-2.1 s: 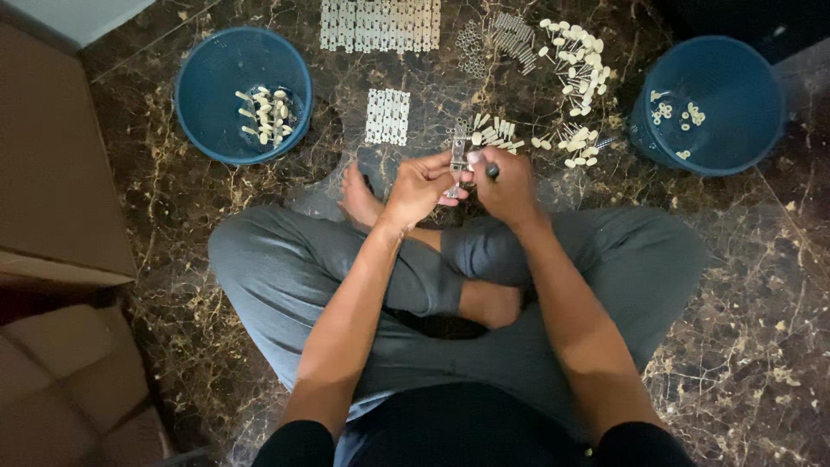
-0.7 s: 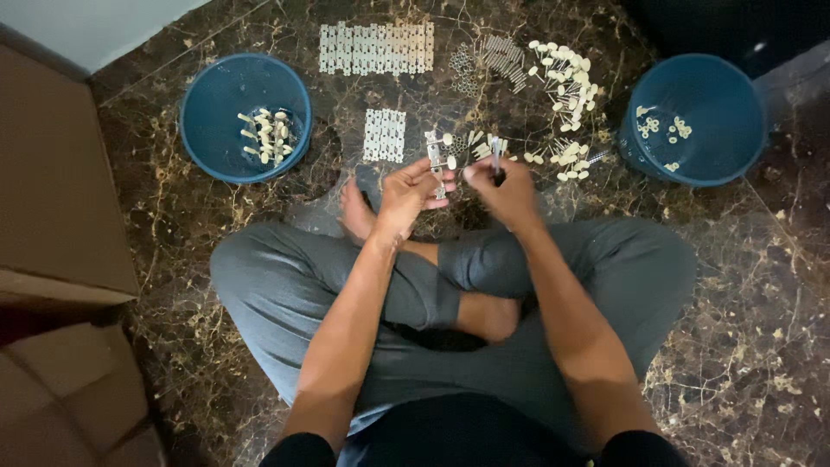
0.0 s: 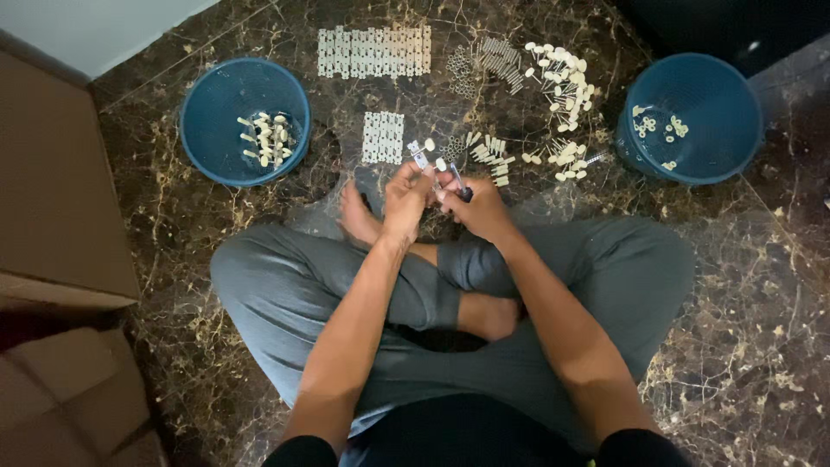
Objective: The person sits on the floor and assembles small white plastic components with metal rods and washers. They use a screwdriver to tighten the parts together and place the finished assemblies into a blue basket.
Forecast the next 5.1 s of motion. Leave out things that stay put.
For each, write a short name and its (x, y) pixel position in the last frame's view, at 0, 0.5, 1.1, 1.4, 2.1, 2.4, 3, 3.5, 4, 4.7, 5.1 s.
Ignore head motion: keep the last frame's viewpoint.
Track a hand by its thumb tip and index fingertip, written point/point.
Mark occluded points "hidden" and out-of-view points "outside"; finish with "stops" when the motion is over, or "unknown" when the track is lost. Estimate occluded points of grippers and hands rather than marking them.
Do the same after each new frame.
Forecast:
black-handled screwdriver: (462, 185) (486, 171) (459, 208) (449, 224) stops
metal rod with white knob: hidden hidden hidden hidden hidden hidden hidden hidden (472, 175) (459, 180) (454, 191)
left hand: (432, 166)/(435, 160) (411, 157)/(417, 155) (421, 159)/(427, 156) (421, 157)/(428, 152) (431, 168)/(432, 158) (432, 173)/(432, 155) (428, 174)/(433, 153) (427, 171)/(434, 155) (436, 174)/(444, 152) (440, 174)/(445, 160) (442, 181)/(448, 169)
right hand: (441, 195)/(443, 198) (492, 181)/(488, 167) (463, 192)/(462, 188) (567, 151)/(563, 137) (560, 154)/(577, 141) (558, 160)/(570, 151) (556, 160)/(567, 163) (556, 157)/(563, 170) (476, 180)/(473, 173) (453, 182)/(449, 174) (457, 188)/(455, 182)

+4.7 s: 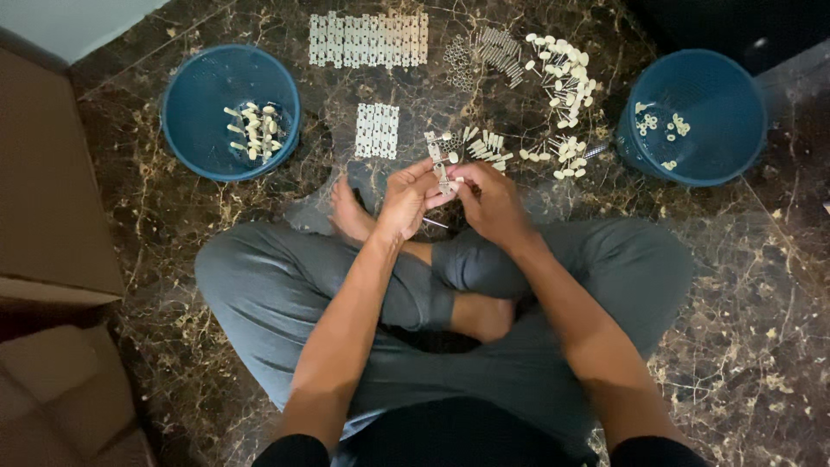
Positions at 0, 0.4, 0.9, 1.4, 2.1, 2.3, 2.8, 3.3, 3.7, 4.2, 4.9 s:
metal tuner plate with white knobs: (438, 163) (439, 170) (442, 172) (421, 157) (401, 149) (403, 150) (408, 154) (408, 154) (415, 155) (422, 158) (409, 162)
metal rod with white knob: (458, 180) (452, 191) (454, 187) (440, 170) (423, 158) (424, 161) (429, 164) (428, 164) (429, 162) (436, 164) (428, 166)
white plastic post: hidden hidden hidden hidden hidden hidden hidden hidden (445, 174) (440, 178) (421, 181)
left hand: (438, 172)/(443, 158) (440, 180)/(446, 167) (436, 183)/(445, 170) (422, 166)/(429, 153) (413, 161)/(404, 144) (414, 160)/(405, 143) (405, 160)/(406, 150) (410, 159)/(414, 148) (413, 160)/(417, 153) (424, 164)/(425, 158) (415, 165)/(415, 155)
right hand: (451, 182)/(447, 174) (455, 188)/(453, 181) (457, 185)/(456, 181) (475, 161)/(474, 165) (492, 157)/(491, 149) (484, 158)/(488, 153) (482, 149)/(484, 154) (462, 162)/(469, 165) (446, 173)/(443, 164) (438, 176)/(437, 168) (434, 187)/(430, 176)

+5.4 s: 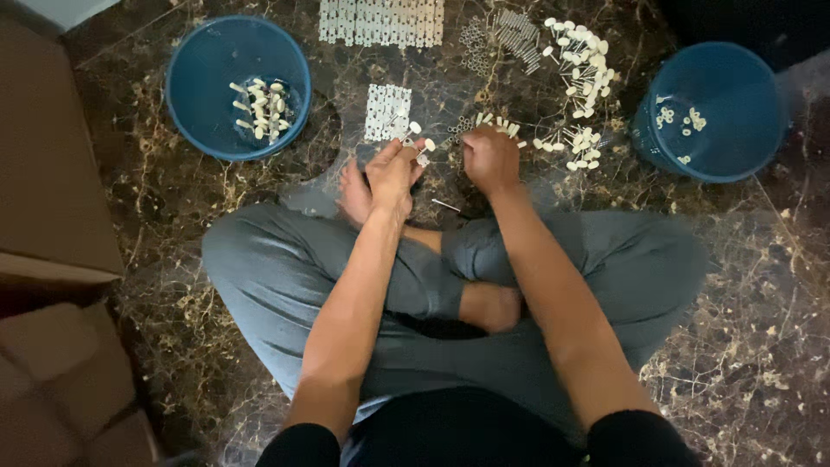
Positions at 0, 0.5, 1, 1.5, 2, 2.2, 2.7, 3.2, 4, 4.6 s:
metal rod with white knob: (429, 145) (431, 145) (434, 147) (432, 143) (445, 151) stops
left hand: (416, 151)/(408, 141) (415, 150)/(405, 140) (419, 150)/(409, 140) (418, 148)/(413, 137) (433, 156)/(423, 149) (434, 153)/(426, 144) (434, 155)/(428, 141) (432, 154)/(425, 142) stops
right hand: (465, 144)/(463, 143) (465, 155)/(470, 147) (462, 163)/(462, 163) (452, 159)/(455, 161) (438, 167)/(441, 164) (438, 167)/(441, 165) (442, 167)/(443, 165) (440, 165)/(441, 157) (440, 165)/(437, 165) (438, 168)/(438, 171)

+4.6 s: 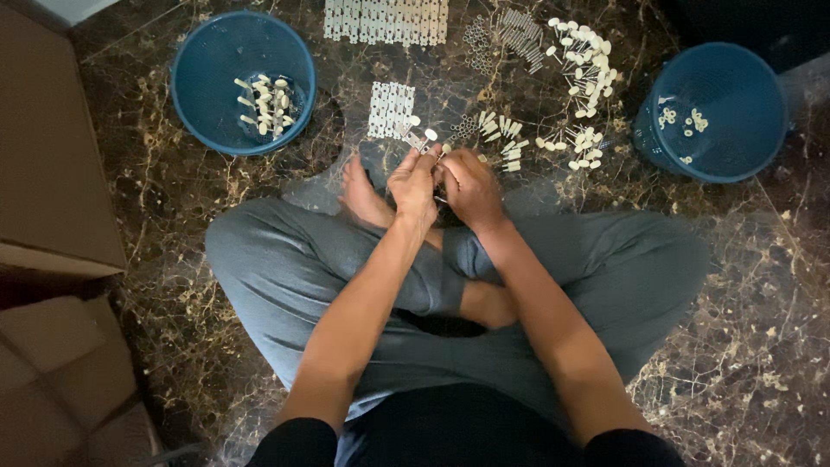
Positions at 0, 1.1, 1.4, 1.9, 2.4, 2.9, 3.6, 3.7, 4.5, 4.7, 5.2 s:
black-handled screwdriver: (441, 200) (460, 210) (472, 162) (454, 167) (453, 165) (458, 164) (465, 162) (464, 163) (470, 171) (468, 168) (475, 168)
metal rod with white knob: (446, 148) (433, 138) (432, 139) (433, 140) (436, 140) (440, 142) (445, 144) stops
left hand: (435, 155)/(427, 145) (421, 148)/(407, 145) (419, 147)/(407, 143) (420, 145)/(413, 139) (423, 146)/(415, 140) (427, 147)/(418, 138) (430, 147)/(423, 136) (429, 146)/(421, 137) (430, 146)/(424, 135) (430, 146)/(422, 136) (434, 145)/(428, 133)
right hand: (440, 166)/(440, 169) (465, 208)/(474, 209) (475, 175)/(475, 173) (461, 176)/(459, 162) (459, 176)/(458, 164) (469, 174)/(463, 155) (462, 178)/(462, 169) (461, 175)/(466, 166) (458, 175)/(477, 178) (462, 181)/(475, 170) (462, 178)/(479, 175)

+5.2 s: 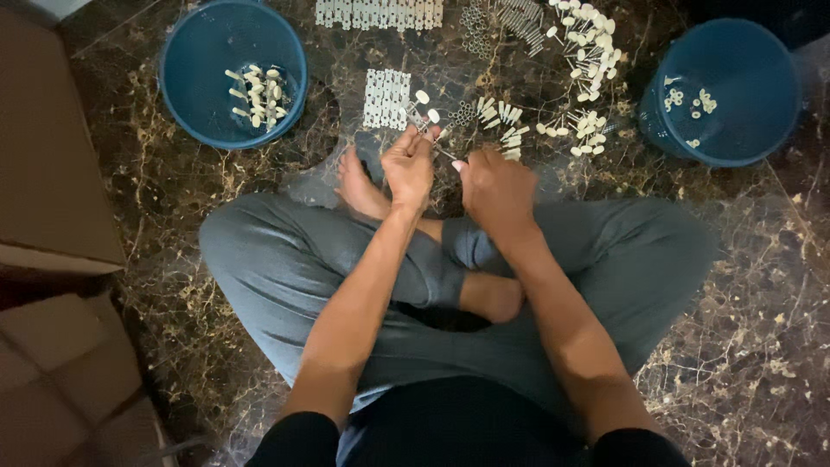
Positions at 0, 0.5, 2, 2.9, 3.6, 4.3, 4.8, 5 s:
metal tuner plate with white knobs: (423, 130) (422, 129) (404, 128) (426, 131) (425, 136) (425, 135) (419, 132) (416, 129)
black-handled screwdriver: (459, 160) (458, 161) (444, 165) (481, 138) (485, 149) (487, 154) (483, 149) (478, 147)
metal rod with white knob: (444, 132) (444, 131) (425, 139) (441, 125) hidden hidden hidden hidden
left hand: (429, 134)/(423, 121) (429, 137)/(422, 126) (396, 118)/(397, 128) (419, 123)/(422, 118) (423, 120)/(437, 137) (424, 124)/(431, 119) (423, 120)/(426, 121) (424, 115)/(425, 115)
right hand: (458, 167)/(475, 164) (452, 169)/(473, 166) (442, 173)/(441, 154) (483, 147)/(480, 127) (487, 160)/(480, 144) (490, 161)/(487, 145) (483, 158)/(484, 138) (475, 160)/(489, 132)

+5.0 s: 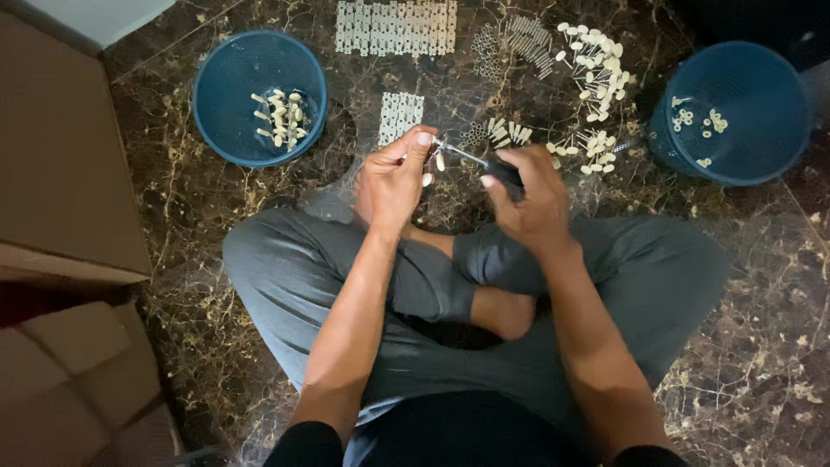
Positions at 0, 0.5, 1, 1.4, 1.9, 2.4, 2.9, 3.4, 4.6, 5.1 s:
black-handled screwdriver: (486, 163) (488, 161) (489, 163) (492, 160) (492, 173) (494, 180) (492, 173) (486, 181) (485, 172) (491, 178)
right hand: (483, 175)/(496, 149) (492, 169)/(492, 157) (485, 173)/(494, 158) (495, 169)/(496, 151) (498, 172)/(494, 176) (503, 175)/(496, 191) (494, 182)/(502, 166) (494, 187)/(488, 179) (481, 186)/(496, 177) (496, 171)/(494, 173)

